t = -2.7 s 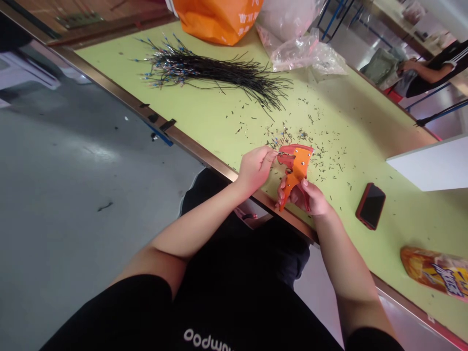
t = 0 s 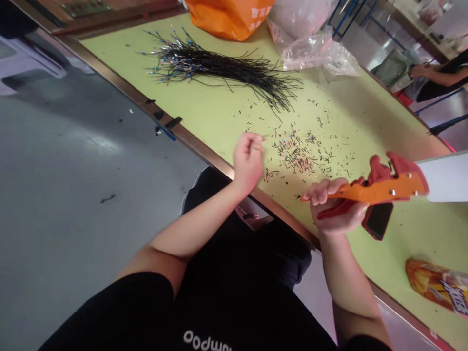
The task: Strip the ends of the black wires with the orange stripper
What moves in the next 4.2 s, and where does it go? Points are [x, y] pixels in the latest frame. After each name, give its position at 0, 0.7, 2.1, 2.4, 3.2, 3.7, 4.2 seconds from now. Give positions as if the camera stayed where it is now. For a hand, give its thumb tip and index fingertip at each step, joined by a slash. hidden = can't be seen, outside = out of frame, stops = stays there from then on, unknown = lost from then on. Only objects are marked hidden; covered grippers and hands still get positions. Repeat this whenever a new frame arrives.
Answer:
orange wire stripper: [380, 187] [310, 169] [317, 168] [317, 169] [312, 175] stops
black wire with blue tip: hidden [298, 166] [304, 176] [294, 160] stops
right hand: [355, 198]/[323, 193] [317, 181]/[287, 181] [313, 180]/[296, 195] [331, 179]/[294, 189] [335, 180]/[297, 199] [317, 184]/[301, 200] [324, 184]/[301, 200]

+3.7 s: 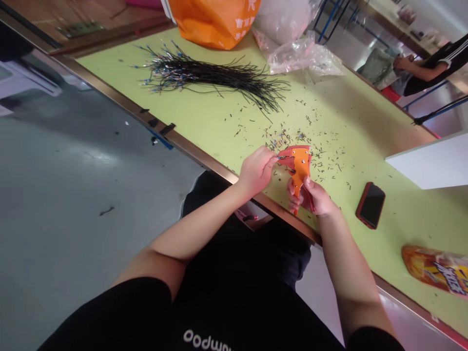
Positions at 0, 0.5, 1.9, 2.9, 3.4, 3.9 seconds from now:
orange wire stripper: [301, 170] [302, 169] [297, 170] [296, 169] [297, 169] [319, 161]
black wire with blue tip: [281, 157] [281, 158] [273, 155] [274, 158] [273, 156] [260, 137]
left hand: [275, 157]/[276, 163] [276, 156]/[276, 164] [272, 153]/[265, 169] [272, 152]/[265, 169] [274, 151]/[265, 168] [258, 137]/[260, 153]
right hand: [306, 177]/[293, 194] [312, 176]/[294, 194] [298, 181]/[289, 201] [304, 175]/[290, 199] [295, 180]/[288, 199] [323, 173]/[293, 178]

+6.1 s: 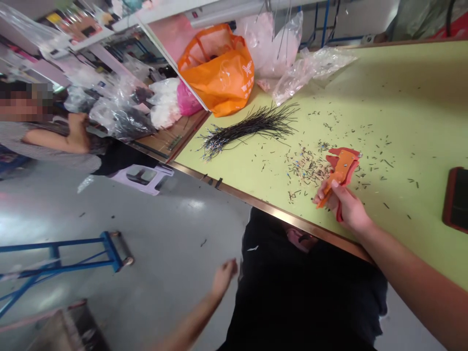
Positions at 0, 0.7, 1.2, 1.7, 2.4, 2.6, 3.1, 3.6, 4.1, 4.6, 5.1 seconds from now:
orange wire stripper: [340, 173] [353, 164] [356, 164] [360, 172] [371, 166] [373, 171] [377, 167] [393, 162] [372, 148] [368, 158] [355, 165]
black wire with blue tip: hidden hidden hidden hidden [320, 146] [316, 145] [318, 148] [298, 164] [293, 162] [312, 147] [317, 150]
left hand: [236, 254]/[233, 269] [292, 131]/[290, 131] outside unknown
right hand: [334, 181]/[324, 190] [349, 165]/[333, 175] [344, 168]/[333, 170] [336, 177]/[332, 177] [363, 167]/[341, 180] [354, 167]/[337, 179] [358, 167]/[341, 170] [390, 154]/[360, 172] [358, 163]/[340, 157] [350, 169]/[349, 185] [365, 175]/[342, 188]

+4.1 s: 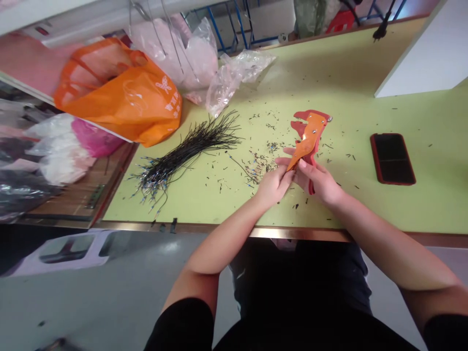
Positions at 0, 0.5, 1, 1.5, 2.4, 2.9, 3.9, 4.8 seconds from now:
orange wire stripper: [308, 139] [307, 150] [297, 162] [293, 166] [291, 170] [289, 167] [283, 167] [283, 171]
black wire with blue tip: [247, 173] [257, 153] [263, 155] [267, 158] [263, 162] [265, 157] [264, 154] [261, 149]
left hand: [292, 169]/[291, 177] [257, 151]/[259, 158] [261, 155]/[262, 159] [264, 158]/[266, 162] [258, 157]/[263, 163] [261, 156]/[264, 160] [261, 152]/[263, 158] [257, 148]/[261, 154]
right hand: [298, 160]/[284, 156] [296, 166]/[301, 179] [307, 170]/[295, 186] [301, 176]/[291, 193] [289, 190]/[293, 205] [299, 167]/[288, 197] [275, 185]/[266, 181] [282, 182]/[274, 174]

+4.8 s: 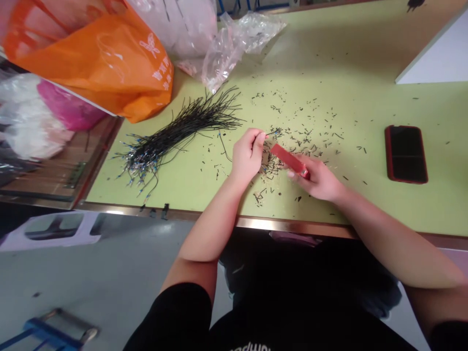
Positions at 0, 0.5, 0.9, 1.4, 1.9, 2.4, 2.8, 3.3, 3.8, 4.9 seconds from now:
orange wire stripper: [290, 161] [305, 151] [300, 157] [301, 156] [299, 156] [300, 163] [325, 145] [300, 152] [303, 153] [340, 140]
black wire with blue tip: [266, 135] [271, 141] [275, 143] [273, 143] [272, 143] [272, 140] [254, 122] [272, 136] [272, 137] [241, 119]
left hand: [263, 133]/[266, 140] [266, 140]/[268, 144] [270, 142]/[272, 147] [270, 144]/[272, 149] [259, 148]/[271, 146] [257, 146]/[271, 142] [242, 125]/[250, 125] [262, 138]/[269, 138] [260, 138]/[270, 140] [231, 122]/[241, 125]
right hand: [288, 173]/[279, 164] [303, 161]/[290, 175] [303, 165]/[289, 178] [294, 166]/[294, 181] [291, 167]/[300, 185] [296, 186]/[287, 188] [322, 168]/[301, 170] [311, 162]/[288, 176] [302, 163]/[293, 180] [329, 165]/[308, 170]

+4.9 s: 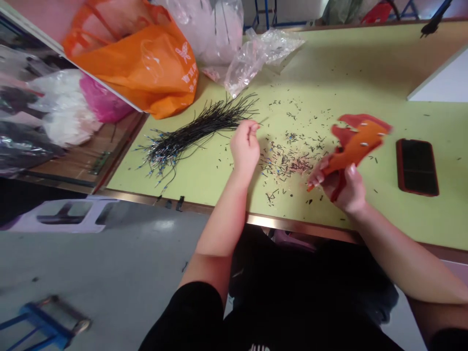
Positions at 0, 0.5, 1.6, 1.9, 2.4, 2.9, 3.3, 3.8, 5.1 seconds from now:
orange wire stripper: [356, 146] [321, 153] [331, 150] [329, 151] [327, 151] [331, 153] [332, 152] [332, 151] [322, 161]
black wire with blue tip: [260, 123] [285, 139] [307, 156] [308, 157] [308, 157] [309, 160] [310, 163] [310, 163] [295, 146]
left hand: [251, 125]/[259, 128] [280, 139]/[283, 141] [300, 160]/[303, 162] [302, 161]/[304, 164] [299, 161]/[302, 161] [301, 163]/[304, 165] [302, 165]/[304, 167] [303, 164]/[306, 165] [290, 148]/[293, 151]
right hand: [346, 168]/[323, 173] [332, 163]/[303, 174] [336, 160]/[307, 160] [336, 160]/[305, 171] [345, 159]/[299, 165] [339, 161]/[307, 175] [337, 160]/[308, 177] [333, 159]/[317, 178] [331, 166]/[310, 186]

